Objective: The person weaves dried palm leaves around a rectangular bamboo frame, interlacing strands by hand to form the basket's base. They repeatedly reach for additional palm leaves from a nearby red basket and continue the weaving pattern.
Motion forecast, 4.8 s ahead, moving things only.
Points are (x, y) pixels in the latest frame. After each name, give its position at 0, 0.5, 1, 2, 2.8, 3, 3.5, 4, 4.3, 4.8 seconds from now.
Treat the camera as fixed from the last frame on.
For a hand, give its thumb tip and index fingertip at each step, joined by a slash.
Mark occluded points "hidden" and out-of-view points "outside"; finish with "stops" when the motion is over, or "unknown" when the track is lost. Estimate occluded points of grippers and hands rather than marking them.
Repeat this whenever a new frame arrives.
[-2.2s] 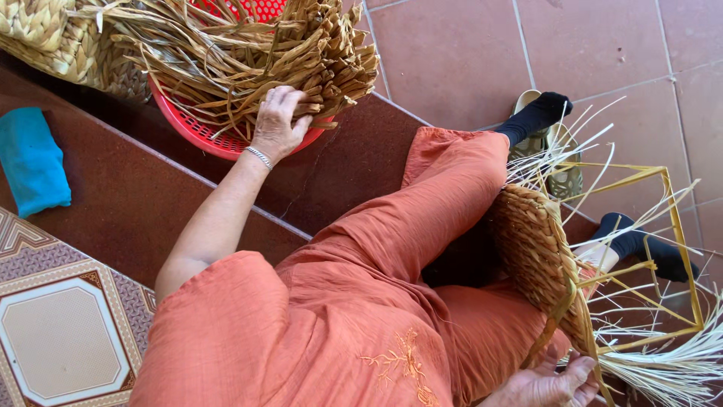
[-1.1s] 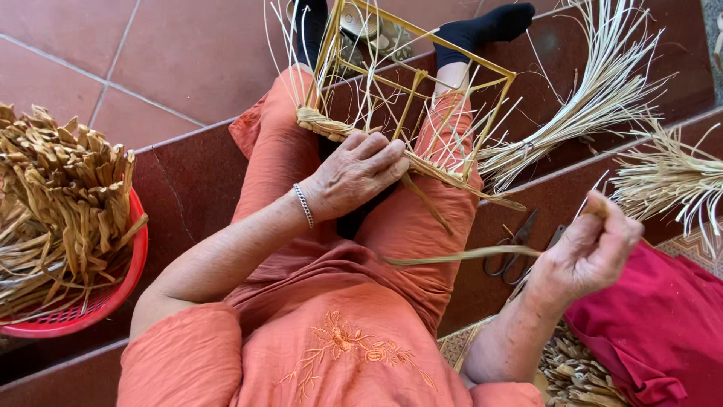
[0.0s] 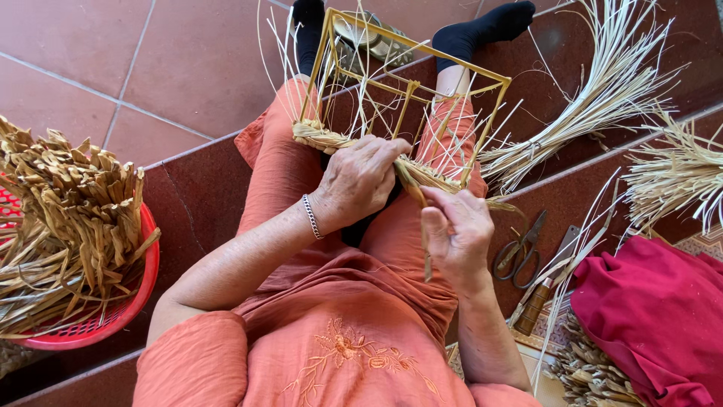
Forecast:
dried palm leaf strand: (458, 192) (478, 203) (492, 223) (501, 224) (493, 223) (495, 225) (482, 206) (479, 203) (482, 206) (485, 213)
left hand: (391, 167)/(405, 145) (404, 160)/(407, 146) (398, 164)/(399, 150) (405, 176)/(398, 166) (409, 161)/(405, 154) (412, 160)/(414, 122) (415, 171)/(423, 164) (414, 162)/(425, 158) (413, 175)/(426, 163) (423, 168)/(424, 155)
right hand: (429, 206)/(427, 190) (415, 192)/(428, 181) (428, 173)/(435, 163) (425, 172)/(442, 172) (417, 157)/(423, 153) (431, 163)/(433, 161) (421, 209)/(442, 200) (428, 205)/(435, 196) (447, 166)/(457, 170) (417, 215)/(432, 211)

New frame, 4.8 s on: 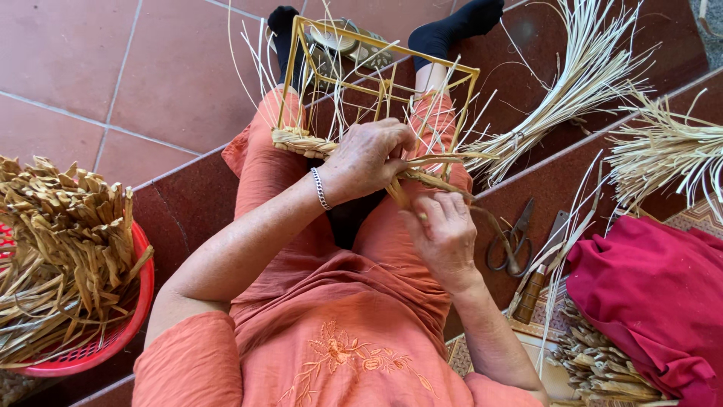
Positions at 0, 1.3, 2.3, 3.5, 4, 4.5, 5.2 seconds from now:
rectangular basket frame with woven base: (373, 113) (372, 116) (369, 116) (373, 114) (370, 116) (371, 110) (362, 103)
left hand: (405, 164)/(404, 151) (407, 157)/(395, 151) (406, 168)/(424, 161) (413, 180)/(409, 168) (420, 161)/(406, 155) (435, 146)/(418, 147) (67, 193)/(67, 193)
right hand: (403, 211)/(417, 206) (429, 182)/(442, 183) (449, 182)/(456, 167) (445, 175)/(451, 170) (435, 181)/(444, 196) (407, 188)/(417, 163) (428, 156)/(430, 144)

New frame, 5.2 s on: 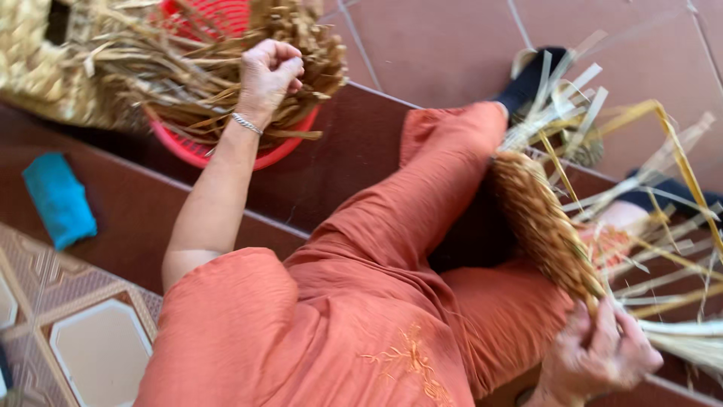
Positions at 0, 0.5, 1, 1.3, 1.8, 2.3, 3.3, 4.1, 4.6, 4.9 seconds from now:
rectangular basket frame with woven base: (587, 226) (594, 223) (599, 253) (599, 253) (592, 252) (590, 246) (591, 248) (570, 230) (564, 225) (563, 228)
dried palm leaf strand: hidden (289, 131) (380, 228) (490, 351) outside outside outside (553, 400) (563, 370) (556, 373)
left hand: (302, 59)/(302, 57) (289, 106)/(289, 104) (482, 289)/(496, 279) (542, 345)/(555, 335) (545, 316)/(563, 320) (550, 317)/(557, 317) (545, 319)/(569, 324) (577, 315)/(577, 303) (576, 310)/(565, 297) (562, 318)/(557, 310)
right hand: (584, 311)/(600, 307) (590, 317)/(611, 310) (534, 349)/(545, 340) outside (594, 372)/(601, 381) (560, 320)/(573, 341) (589, 377)/(605, 379) (592, 337)/(592, 326) (602, 321)/(600, 311) (590, 316)/(602, 297)

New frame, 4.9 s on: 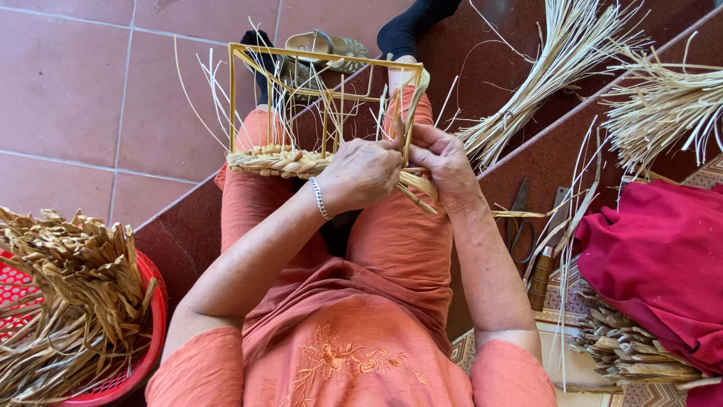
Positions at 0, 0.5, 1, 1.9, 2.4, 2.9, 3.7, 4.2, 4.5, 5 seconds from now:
rectangular basket frame with woven base: (325, 122) (326, 122) (323, 121) (320, 123) (319, 126) (318, 125) (278, 91) (305, 73) (350, 99) (336, 101)
dried palm leaf strand: (441, 201) (441, 223) (451, 239) (468, 224) (486, 207) (475, 217) (429, 182) hidden hidden hidden
left hand: (398, 168)/(394, 166) (381, 185)/(397, 161) (379, 183)/(398, 161) (401, 181)/(405, 166) (401, 173)/(406, 159) (405, 160)/(402, 128) (268, 66)/(265, 30) (222, 61)/(210, 28) (257, 138)/(254, 112) (281, 162)/(280, 131)
right hand: (412, 145)/(404, 125) (441, 155)/(423, 160) (506, 174)/(495, 175) (443, 212)/(443, 208) (447, 177)/(449, 174) (410, 166)/(416, 176) (385, 148)/(399, 164) (413, 99)/(414, 99) (436, 108)/(456, 92) (326, 155)/(332, 134)

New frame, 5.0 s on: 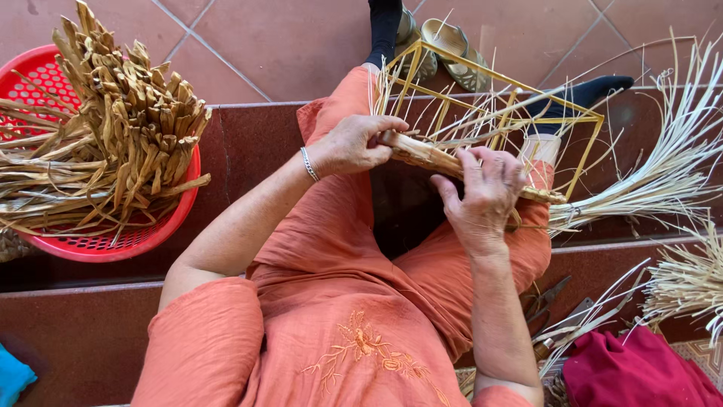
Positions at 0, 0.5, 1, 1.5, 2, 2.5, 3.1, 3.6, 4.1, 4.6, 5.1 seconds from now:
left hand: (388, 152)/(405, 125) (390, 149)/(392, 132) (382, 133)/(389, 132) (386, 137)/(392, 135) (388, 138)/(392, 134) (390, 135)/(395, 133) (392, 134)/(398, 131) (397, 149)/(396, 131) (394, 159)/(402, 142) (393, 160)/(408, 135) (394, 156)/(408, 131)
right hand: (440, 176)/(458, 163) (353, 230)/(364, 197) (401, 163)/(404, 146) (409, 171)/(413, 165) (414, 169)/(419, 164) (423, 149)/(427, 142) (410, 144)/(417, 145) (415, 131)/(423, 129) (430, 134)/(437, 130) (436, 153)/(440, 142) (443, 126)/(447, 118)

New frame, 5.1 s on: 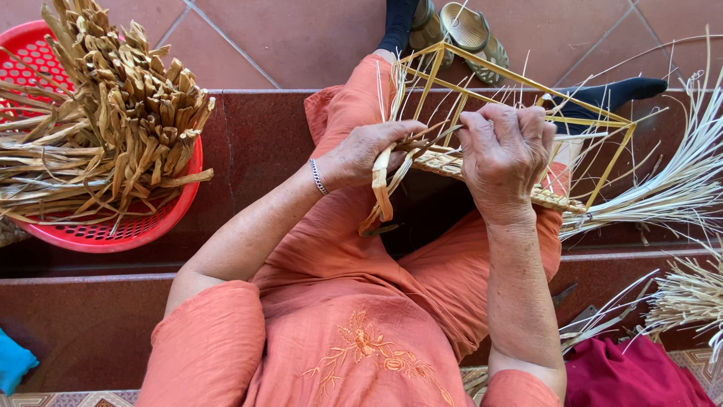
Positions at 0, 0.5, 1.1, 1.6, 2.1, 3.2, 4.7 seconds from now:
left hand: (405, 156)/(421, 130) (404, 154)/(413, 139) (403, 167)/(421, 153) (391, 171)/(407, 146) (398, 158)/(405, 144) (402, 166)/(411, 151) (400, 161)/(415, 153)
right hand: (461, 129)/(466, 121) (470, 145)/(476, 141) (456, 130)/(461, 121) (397, 171)/(419, 142) (407, 178)/(409, 173) (404, 191)/(404, 184) (487, 231)/(458, 216)

